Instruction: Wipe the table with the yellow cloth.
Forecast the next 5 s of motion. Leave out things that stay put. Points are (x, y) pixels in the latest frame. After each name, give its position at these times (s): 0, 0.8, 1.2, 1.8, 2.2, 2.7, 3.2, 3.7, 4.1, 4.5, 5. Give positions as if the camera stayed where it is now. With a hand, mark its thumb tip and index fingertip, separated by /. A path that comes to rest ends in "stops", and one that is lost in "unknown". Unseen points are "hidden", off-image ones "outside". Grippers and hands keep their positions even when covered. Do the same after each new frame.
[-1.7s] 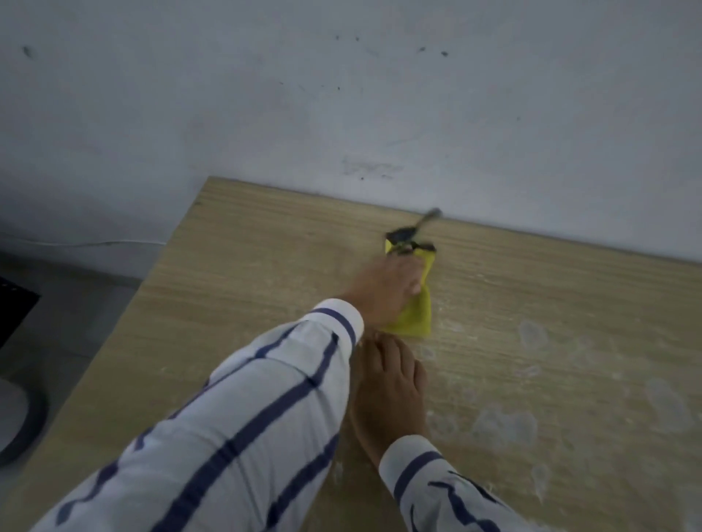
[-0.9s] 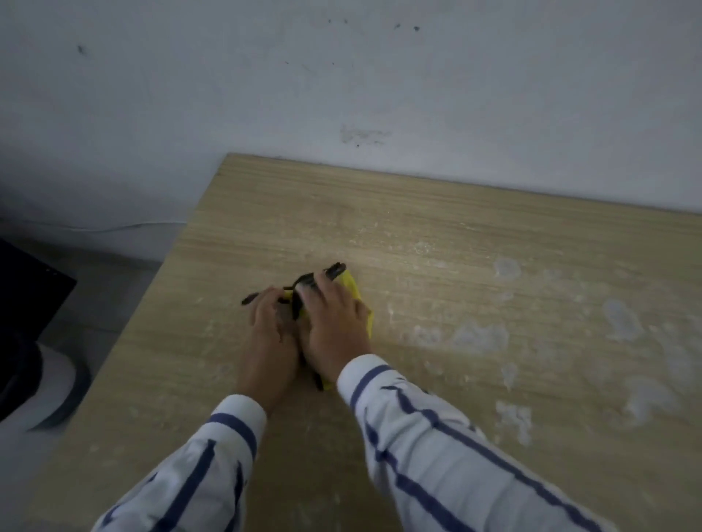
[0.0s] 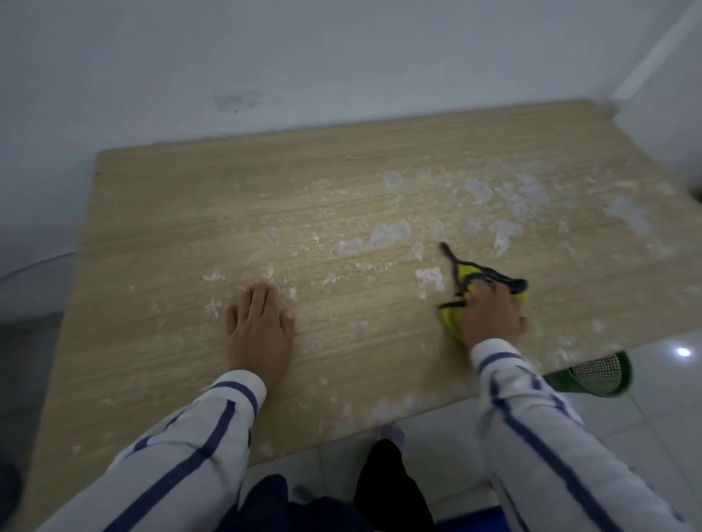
yellow cloth with dark trim: (480, 294) (383, 324) (417, 291) (471, 275) (472, 236) (388, 213) (370, 192) (340, 178) (373, 144) (494, 135) (542, 159)
left hand: (285, 309)/(270, 284) (348, 330)/(337, 296) (376, 307)/(364, 277) (426, 266)/(412, 239) (410, 250)/(390, 227) (361, 223)/(338, 203) (360, 207)/(344, 188) (339, 201)/(310, 188) (354, 190)/(326, 175) (405, 174)/(379, 159) (423, 180)/(402, 162)
right hand: (479, 292)/(479, 282) (366, 356)/(367, 331) (402, 301)/(404, 287) (469, 290)/(463, 274) (475, 239)/(468, 230) (391, 216)/(385, 215) (367, 199)/(361, 191) (340, 192)/(332, 185) (375, 145)/(369, 140) (495, 128)/(498, 129) (546, 160)/(544, 158)

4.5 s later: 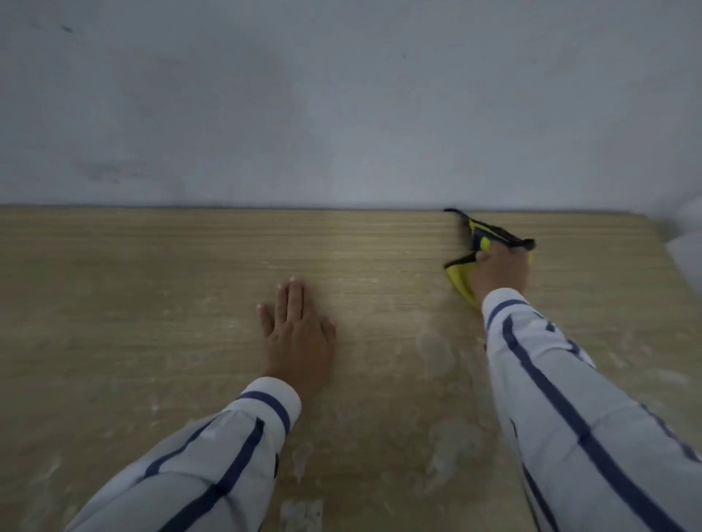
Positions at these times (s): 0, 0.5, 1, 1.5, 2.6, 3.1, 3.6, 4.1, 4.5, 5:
yellow cloth with dark trim: (486, 256) (546, 310) (610, 359) (630, 445) outside outside (636, 523) (669, 484) outside outside
left hand: (327, 311)/(299, 277) (354, 323)/(332, 287) (395, 364)/(373, 323) (416, 437)/(397, 382) outside/(449, 470) outside/(515, 468) (622, 506)/(622, 459) outside/(660, 499) outside (631, 473)/(603, 419)
right hand: (487, 249)/(495, 246) (551, 316)/(551, 307) (607, 366)/(605, 358) (615, 463)/(626, 447) outside outside/(646, 513) outside/(663, 524) outside outside outside

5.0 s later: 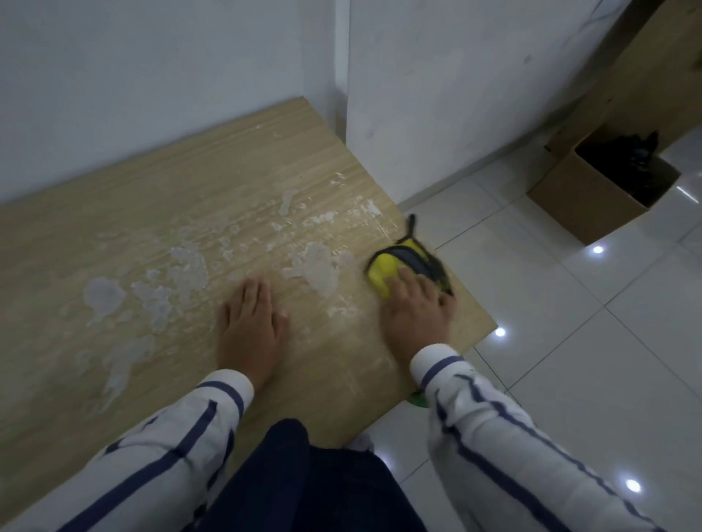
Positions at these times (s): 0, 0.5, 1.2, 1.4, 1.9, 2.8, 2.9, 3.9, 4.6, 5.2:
yellow cloth with dark trim: (406, 273) (363, 321) (384, 270) (251, 300) (229, 255) (296, 133) (204, 167) (231, 149) (131, 293) (174, 326)
left hand: (280, 306)/(260, 277) (261, 328)/(247, 293) (240, 319)/(221, 286) (223, 311)/(203, 279) (207, 269)/(182, 247) (185, 231)/(154, 218) (185, 228)/(153, 213) (178, 218)/(151, 204) (7, 423)/outside outside
right hand: (387, 297)/(389, 272) (355, 348)/(356, 341) (370, 274)/(376, 276) (239, 336)/(232, 315) (220, 277)/(209, 260) (291, 143)/(287, 135) (212, 188)/(202, 175) (231, 164)/(226, 153) (133, 303)/(127, 283) (168, 348)/(182, 314)

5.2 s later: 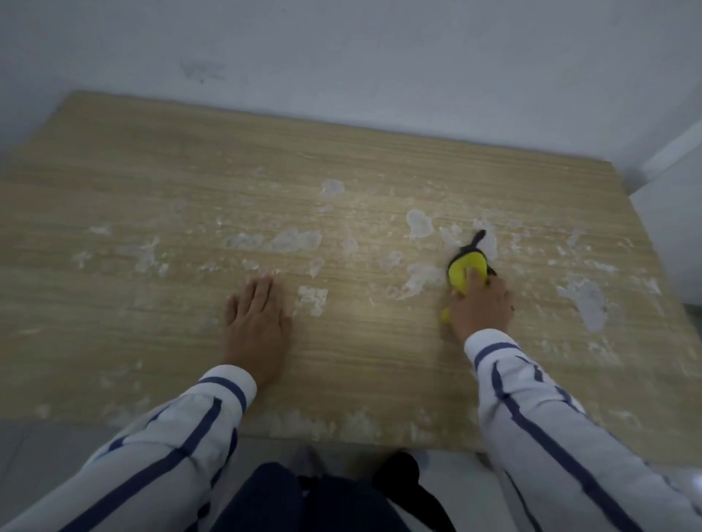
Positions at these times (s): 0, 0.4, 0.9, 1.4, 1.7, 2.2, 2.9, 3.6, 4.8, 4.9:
yellow cloth with dark trim: (469, 274) (404, 306) (410, 310) (364, 298) (220, 317) (238, 315) (66, 347) (140, 337) outside (33, 313)
left hand: (285, 306)/(272, 274) (285, 310)/(274, 278) (287, 310)/(277, 279) (221, 308)/(223, 274) (122, 321)/(139, 285) (67, 325)/(71, 287) (37, 325)/(62, 291) (119, 307)/(125, 268) outside (36, 312)/(48, 288)
right hand: (459, 287)/(475, 270) (402, 323)/(407, 301) (406, 322)/(409, 297) (342, 303)/(353, 293) (180, 337)/(210, 327) (201, 327)/(231, 314) (43, 360)/(55, 357) (176, 301)/(189, 293) (179, 282)/(198, 269) (138, 276)/(162, 261)

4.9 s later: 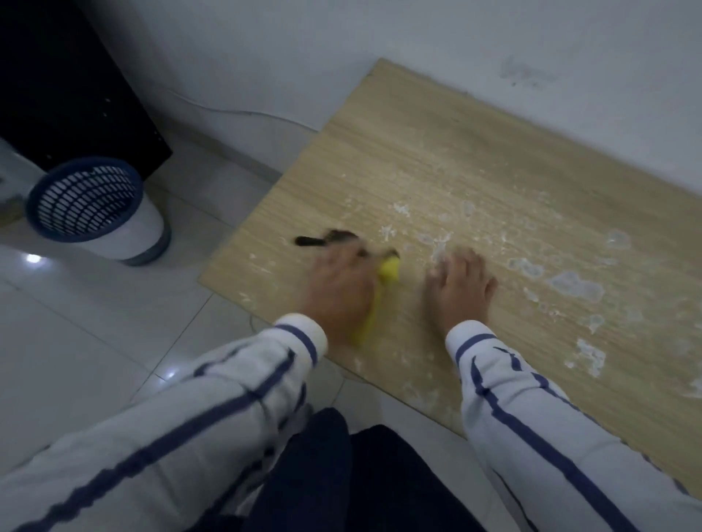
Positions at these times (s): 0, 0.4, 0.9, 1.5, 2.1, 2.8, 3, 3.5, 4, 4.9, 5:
yellow cloth with dark trim: (360, 274) (267, 213) (388, 190) (508, 175) (622, 239) (623, 409) (683, 501) (654, 299) outside outside outside
left hand: (368, 276)/(372, 256) (258, 207)/(253, 201) (397, 188)/(389, 186) (484, 194)/(487, 176) (493, 207)/(477, 181) (533, 345)/(540, 308) (542, 361)/(545, 333) (666, 268)/(676, 273) outside outside outside
right hand: (437, 271)/(447, 259) (400, 253)/(409, 241) (462, 239)/(465, 228) (490, 201)/(493, 178) (595, 239)/(605, 239) (583, 407)/(597, 396) (644, 493)/(653, 485) (682, 300)/(647, 288) outside outside outside

